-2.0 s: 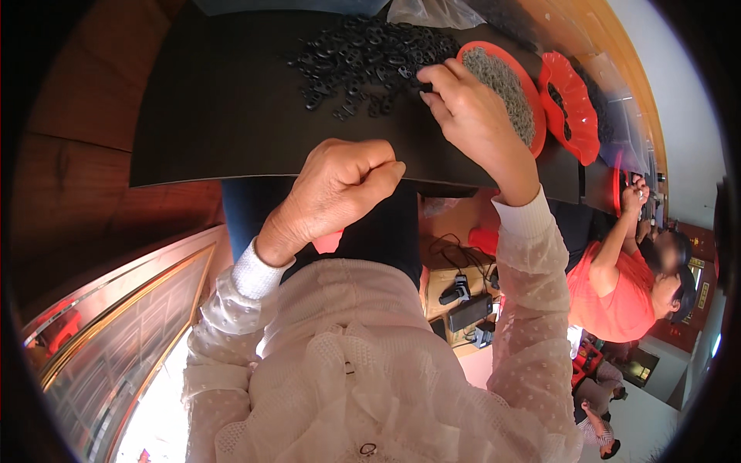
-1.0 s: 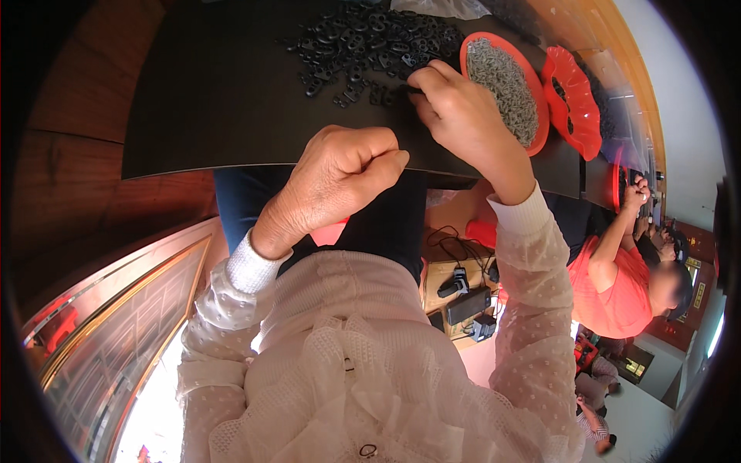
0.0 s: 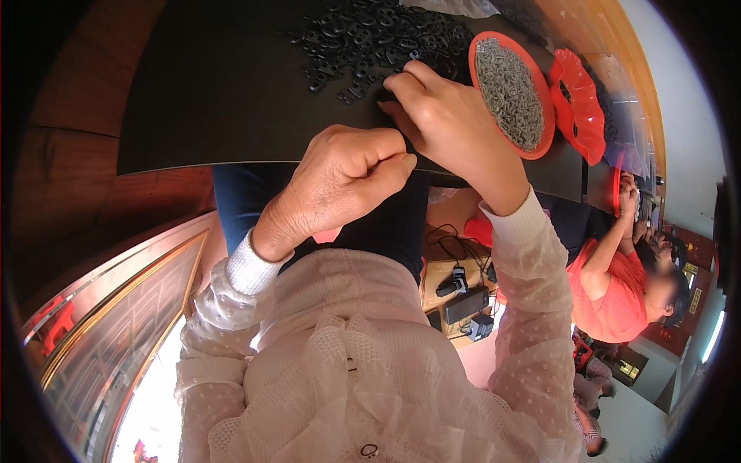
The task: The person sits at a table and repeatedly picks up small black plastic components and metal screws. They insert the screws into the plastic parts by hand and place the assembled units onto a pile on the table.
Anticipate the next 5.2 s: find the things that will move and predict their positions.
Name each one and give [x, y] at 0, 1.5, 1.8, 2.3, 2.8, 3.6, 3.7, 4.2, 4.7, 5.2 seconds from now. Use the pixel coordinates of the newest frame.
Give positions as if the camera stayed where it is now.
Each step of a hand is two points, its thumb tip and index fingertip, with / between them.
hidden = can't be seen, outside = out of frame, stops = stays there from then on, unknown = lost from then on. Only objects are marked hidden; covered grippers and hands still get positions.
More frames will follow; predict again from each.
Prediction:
black plastic plunger insert: [387, 96] [397, 127] [394, 132] [396, 132] [394, 139] [396, 144] [395, 144] [398, 138] stops
left hand: [402, 159]/[381, 174] [390, 138]/[385, 149] [385, 146]/[381, 151] [389, 144]/[386, 147] [381, 143]/[383, 152] [384, 146]/[386, 153] [382, 143]/[383, 160] [385, 137]/[388, 153] [385, 135]/[381, 151] [384, 139]/[381, 152]
right hand: [395, 107]/[403, 92] [409, 135]/[413, 130] [404, 137]/[413, 134] [432, 120]/[434, 110] [507, 97]/[508, 95] [510, 92]/[512, 91] [515, 91]/[516, 90] [517, 86]/[523, 93] [412, 116]/[417, 120] [405, 118]/[411, 125]

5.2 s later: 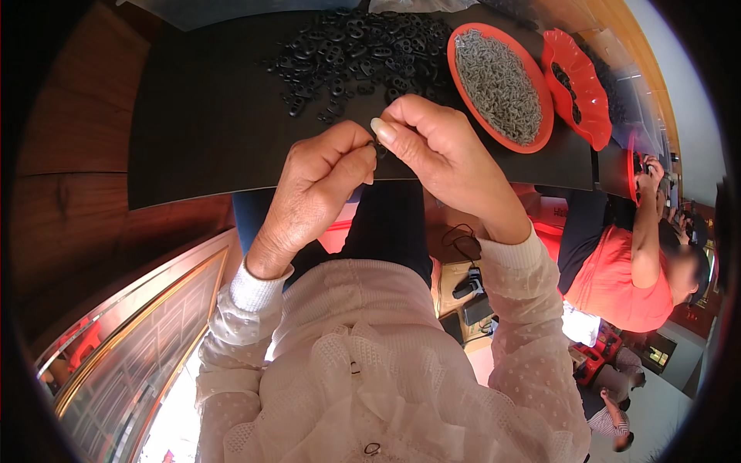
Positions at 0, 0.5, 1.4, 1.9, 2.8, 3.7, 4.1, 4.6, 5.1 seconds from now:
black plastic plunger insert: [379, 148] [376, 154] [379, 157] [375, 159] [375, 161] [379, 163] stops
right hand: [380, 131]/[391, 136] [382, 142]/[392, 143] [386, 150]/[394, 149] [378, 155]/[388, 153] [388, 155]/[395, 151] [387, 158]/[391, 157] [395, 155]/[403, 151] [387, 160]/[390, 159] [414, 85]/[411, 83]

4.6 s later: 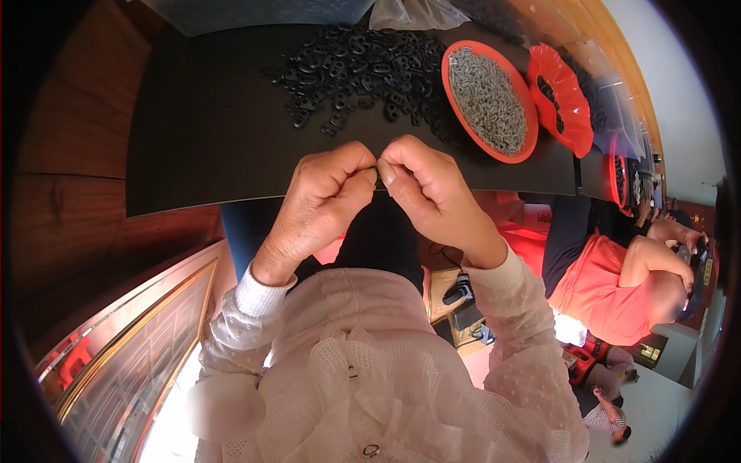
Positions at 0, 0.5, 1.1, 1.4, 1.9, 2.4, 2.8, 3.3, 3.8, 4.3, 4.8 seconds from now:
black oval plastic housing: hidden hidden hidden hidden hidden hidden hidden hidden [398, 107] [390, 117] [371, 164]
right hand: [387, 172]/[390, 171] [410, 101]/[407, 99] [378, 109]/[384, 101] [388, 96]/[386, 88] [419, 99]/[415, 90] [396, 103]/[397, 89] [388, 111]/[383, 98] [422, 112]/[423, 106] [405, 113]/[409, 102] [395, 129]/[391, 118] [376, 151]/[368, 158]

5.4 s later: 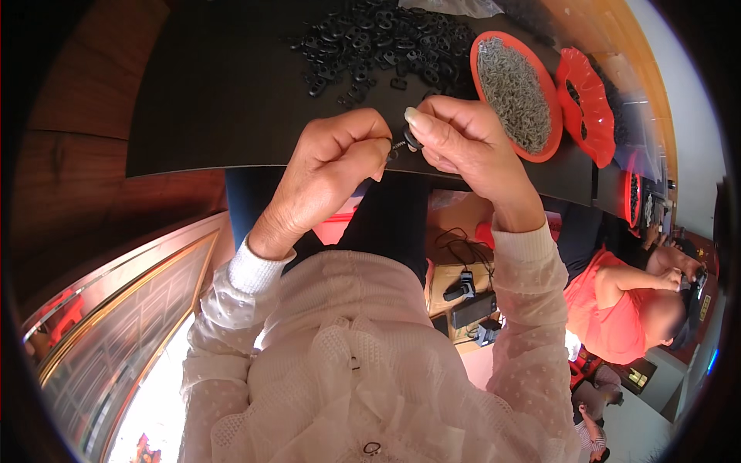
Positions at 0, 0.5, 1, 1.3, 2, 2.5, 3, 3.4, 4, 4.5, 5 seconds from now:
black oval plastic housing: [412, 139] [409, 139] [410, 135] [411, 135] [401, 139] [398, 122] [400, 140] [399, 145] [398, 147] [394, 153] [396, 155]
left hand: [380, 150]/[384, 159] [383, 142]/[384, 162] [389, 140]/[386, 159] [390, 145]/[387, 159] [388, 142]/[387, 158] [380, 122]/[387, 139] [387, 126]/[392, 147] [385, 129]/[382, 156] [380, 132]/[375, 160] [375, 152]/[362, 165] [376, 144]/[368, 162]
right hand: [411, 115]/[421, 145] [406, 121]/[430, 148] [410, 117]/[441, 136] [412, 118]/[441, 138] [398, 122]/[431, 138] [377, 149]/[411, 118] [386, 169]/[406, 123] [390, 167]/[417, 138] [378, 170]/[419, 143] [376, 173]/[415, 154] [378, 177]/[414, 150]

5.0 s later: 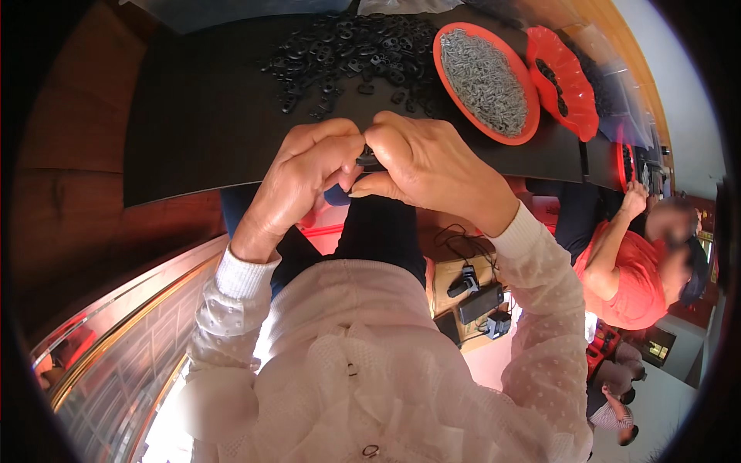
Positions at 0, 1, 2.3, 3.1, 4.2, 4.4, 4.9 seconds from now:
left hand: [346, 149]/[342, 168] [348, 151]/[344, 174] [374, 159]/[349, 181] [374, 157]/[349, 178] [356, 121]/[359, 154] [347, 126]/[354, 152] [361, 153]/[353, 168]
right hand: [355, 180]/[385, 150] [359, 171]/[383, 159] [408, 77]/[409, 72] [399, 94]/[407, 82] [379, 145]/[376, 127] [372, 149]/[372, 129] [373, 140]/[391, 140]

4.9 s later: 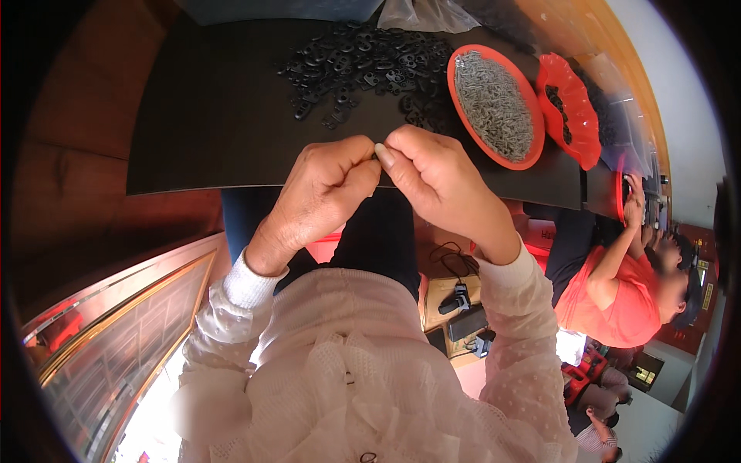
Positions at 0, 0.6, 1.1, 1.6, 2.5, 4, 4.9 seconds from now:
left hand: [369, 166]/[360, 180] [365, 167]/[365, 181] [362, 164]/[362, 182] [363, 165]/[363, 181] [357, 163]/[364, 177] [367, 152]/[371, 172] [365, 151]/[372, 171]
right hand: [383, 154]/[401, 156] [495, 101]/[498, 98] [499, 105]/[506, 106] [499, 104]/[502, 103] [486, 100]/[491, 98] [439, 92]/[456, 110] [366, 121]/[396, 136]

